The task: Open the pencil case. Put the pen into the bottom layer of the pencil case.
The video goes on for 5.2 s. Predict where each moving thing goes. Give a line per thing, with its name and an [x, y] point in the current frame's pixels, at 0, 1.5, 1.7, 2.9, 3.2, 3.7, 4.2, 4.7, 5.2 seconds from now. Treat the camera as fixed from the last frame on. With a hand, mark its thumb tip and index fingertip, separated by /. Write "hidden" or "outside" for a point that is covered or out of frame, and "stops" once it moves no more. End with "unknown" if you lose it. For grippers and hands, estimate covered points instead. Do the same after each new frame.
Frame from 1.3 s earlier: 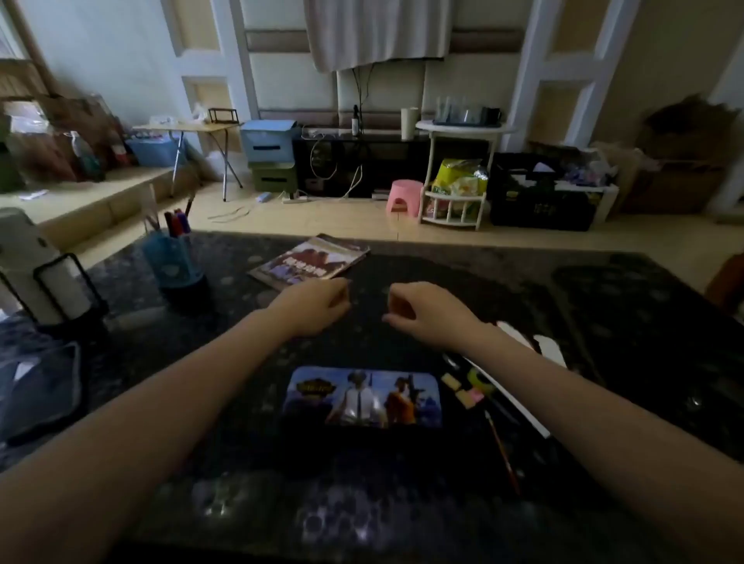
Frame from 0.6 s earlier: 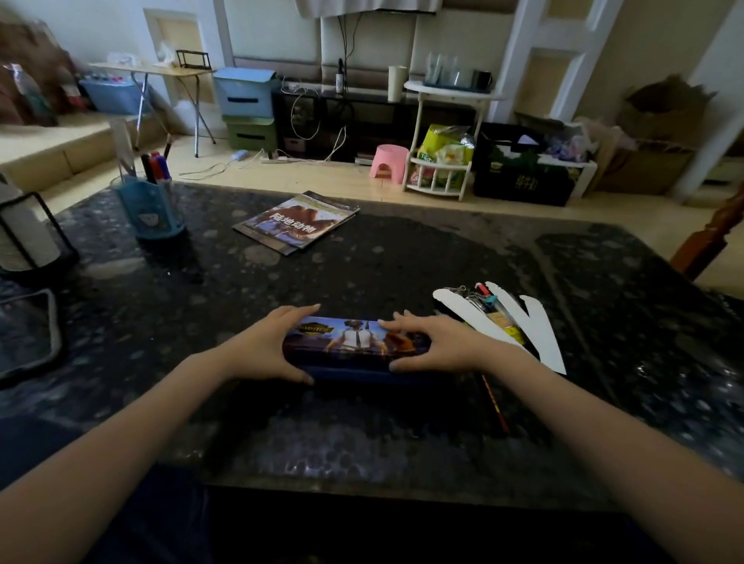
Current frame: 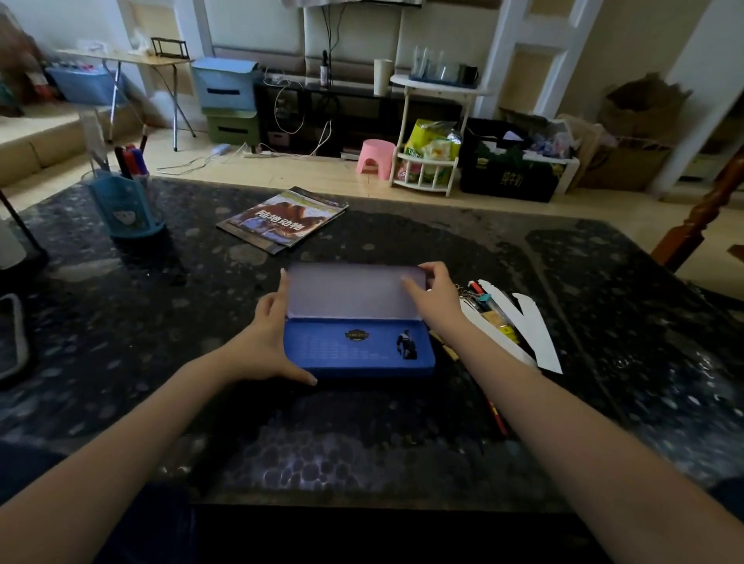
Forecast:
blue tin pencil case: [357, 323] [356, 317] [355, 311] stops
blue pencil case tray: [358, 345] [358, 337] [364, 363] [378, 387] [385, 385] [390, 371] [393, 374] [393, 373] [396, 380]
black gel pen: hidden hidden hidden hidden hidden [470, 316] [481, 324] [425, 338] [355, 357]
bunch of white paper bookmarks: [514, 323] [514, 323] [514, 323] [505, 319] [510, 315] [523, 318] [543, 323] stops
left hand: [319, 381]/[283, 269] [322, 371]/[311, 296] [313, 351]/[305, 294] [337, 355]/[332, 342] [340, 350]/[331, 346] [332, 348]/[345, 332] [333, 358]/[346, 348] [334, 349]/[342, 352] [310, 360]/[303, 351]
right hand: [403, 277]/[417, 265] [362, 352]/[364, 349] [374, 379]/[376, 376] [483, 334]/[483, 315] [500, 330]/[496, 314] [493, 336]/[484, 323] [487, 340]/[497, 339] [446, 337]/[443, 334] [370, 356]/[374, 354]

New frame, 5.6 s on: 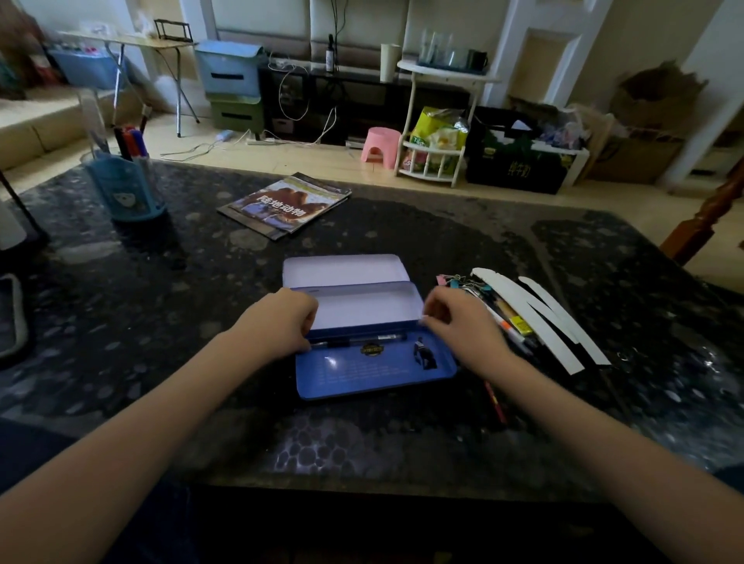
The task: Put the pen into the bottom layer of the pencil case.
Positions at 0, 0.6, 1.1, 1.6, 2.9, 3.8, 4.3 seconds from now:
black gel pen: [358, 341] [368, 338] [381, 345] [380, 344] [399, 346] stops
black gel pen: [469, 330] [471, 329] [477, 307] [410, 351] [396, 353] stops
black gel pen: hidden hidden [493, 310] [493, 310] [494, 313] [411, 362] [401, 362]
left hand: [312, 344]/[305, 329] [318, 341]/[315, 333] [326, 342]/[328, 332] [327, 336]/[326, 331] [335, 350]/[329, 332] [341, 355]/[336, 339] [360, 358]/[352, 337]
right hand: [420, 318]/[426, 314] [488, 344]/[485, 340] [501, 320]/[498, 316] [442, 348]/[437, 344] [495, 323]/[496, 318] [429, 364]/[422, 359] [413, 340]/[423, 334]

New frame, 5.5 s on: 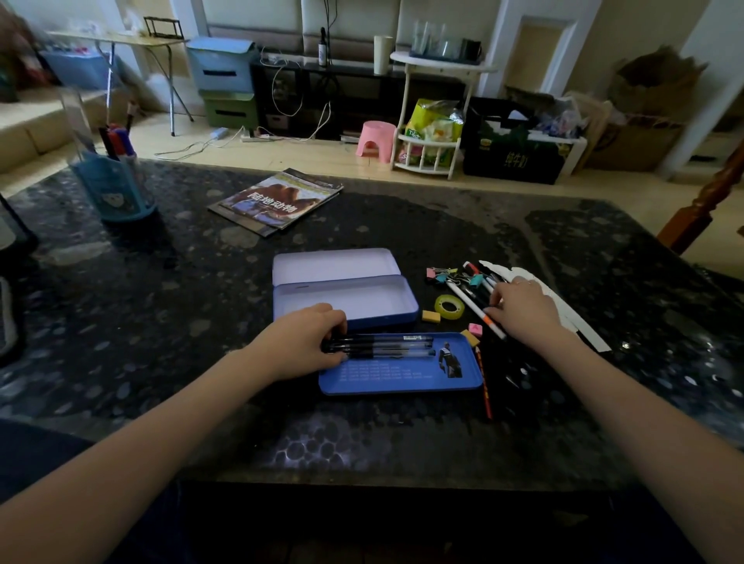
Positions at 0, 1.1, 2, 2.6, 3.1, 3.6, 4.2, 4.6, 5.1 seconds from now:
black gel pen: [498, 291] [373, 359] [385, 361] stops
black gel pen: hidden [507, 300] [505, 296] [432, 307] [386, 368] [371, 368] [389, 372] stops
bunch of white paper bookmarks: [552, 302] [552, 302] [552, 302] [552, 302] [552, 302] [552, 302] [557, 313] [527, 297] [551, 315]
left hand: [350, 353]/[347, 333] [353, 360]/[355, 335] [348, 361]/[354, 334] [346, 357]/[352, 336] [339, 344]/[330, 341] [338, 353]/[323, 348] stops
right hand: [486, 305]/[495, 300] [372, 360]/[379, 357] [488, 297]/[502, 298] [444, 311]/[450, 312] [401, 370]/[405, 365] [383, 368]/[391, 361] [490, 282]/[493, 268] [515, 304]/[527, 289] [534, 305]/[544, 298]

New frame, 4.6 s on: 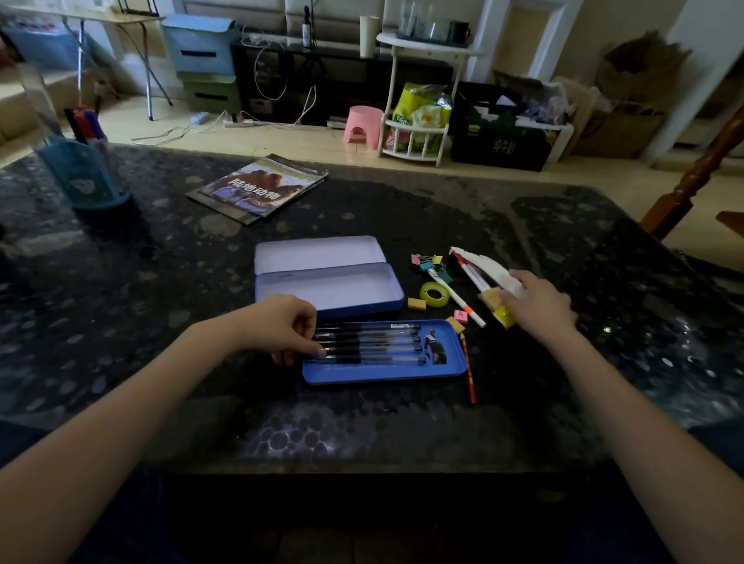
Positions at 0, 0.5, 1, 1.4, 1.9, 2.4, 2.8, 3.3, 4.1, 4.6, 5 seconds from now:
black gel pen: hidden [498, 283] [498, 283] [505, 285] [500, 278] [363, 342] [365, 367] [373, 369] stops
black gel pen: hidden [490, 286] [490, 286] [490, 286] [490, 286] [490, 286] [490, 286] [490, 284] [481, 274] [366, 373] [371, 373]
bunch of white paper bookmarks: [509, 283] [530, 300] [529, 284] [551, 311] stops
left hand: [326, 351]/[308, 339] [327, 352]/[307, 339] [326, 350]/[308, 340] [327, 351]/[308, 340] [325, 350]/[308, 340] [316, 324]/[308, 322] [330, 373]/[316, 355] [328, 369]/[317, 356] [325, 365]/[315, 361] [321, 362]/[319, 357] [326, 360]/[324, 357]
right hand: [499, 290]/[512, 275] [518, 292]/[529, 284] [525, 286]/[521, 266] [518, 291]/[512, 281] [512, 288]/[510, 288] [401, 343]/[389, 338] [386, 367]/[380, 359] [481, 280]/[480, 276] [501, 287]/[498, 288] [411, 367]/[403, 364] [403, 375]/[404, 369]

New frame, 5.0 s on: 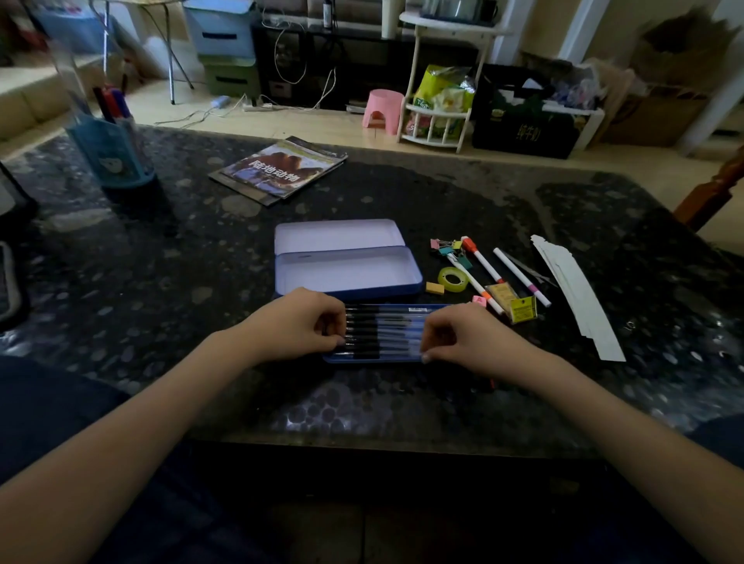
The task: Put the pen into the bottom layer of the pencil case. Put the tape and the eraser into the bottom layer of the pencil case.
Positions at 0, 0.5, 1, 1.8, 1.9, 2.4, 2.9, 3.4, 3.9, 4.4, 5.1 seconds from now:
red pencil: [493, 357] [493, 357] [493, 357] [493, 357] [493, 352] [492, 352] [500, 352] [409, 343] [373, 354] [363, 358] [381, 358]
left hand: [344, 340]/[342, 337] [352, 353]/[348, 335] [351, 352]/[349, 333] [351, 351]/[349, 334] [351, 351]/[349, 334] [352, 352]/[351, 335] [357, 353]/[354, 333] [354, 347]/[354, 333] [356, 352]/[356, 332] [353, 354]/[357, 331] [356, 331]/[348, 320]
right hand: [420, 357]/[422, 351] [418, 354]/[415, 349] [479, 290]/[468, 286] [473, 329]/[484, 322] [480, 337]/[484, 336] [486, 348]/[484, 336] [481, 351]/[498, 345] [409, 347]/[400, 343] [392, 366]/[378, 350] [381, 363]/[362, 343] [458, 285]/[453, 277]

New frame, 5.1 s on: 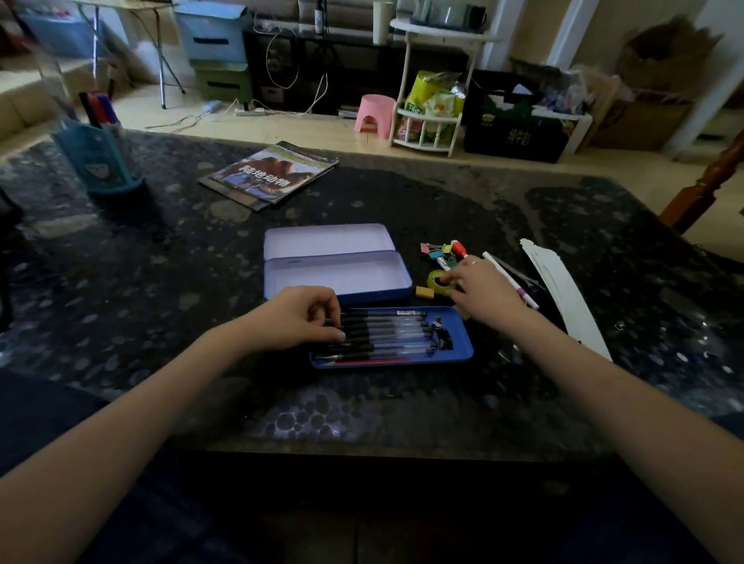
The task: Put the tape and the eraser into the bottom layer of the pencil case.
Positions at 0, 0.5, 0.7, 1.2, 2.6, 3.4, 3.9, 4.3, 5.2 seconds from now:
yellow-green tape roll: [439, 281] [444, 323] stops
small pink eraser: [469, 304] [469, 304] [469, 304] [469, 304] [443, 321] stops
yellow eraser: [463, 312] [463, 312] [463, 312] [463, 312] hidden [458, 301] [451, 326] [451, 346] [449, 349]
left hand: [346, 336]/[338, 325] [335, 323]/[349, 308] [335, 321]/[349, 307] [329, 320]/[342, 307] [323, 312]/[332, 308] [333, 319]/[338, 307] stops
right hand: [448, 289]/[443, 280] [450, 332]/[447, 326] [446, 330]/[444, 323] [485, 290]/[475, 284] [470, 307]/[439, 308] [460, 305]/[449, 282] [442, 323]/[447, 317] [447, 342]/[455, 338] [417, 288]/[417, 280]

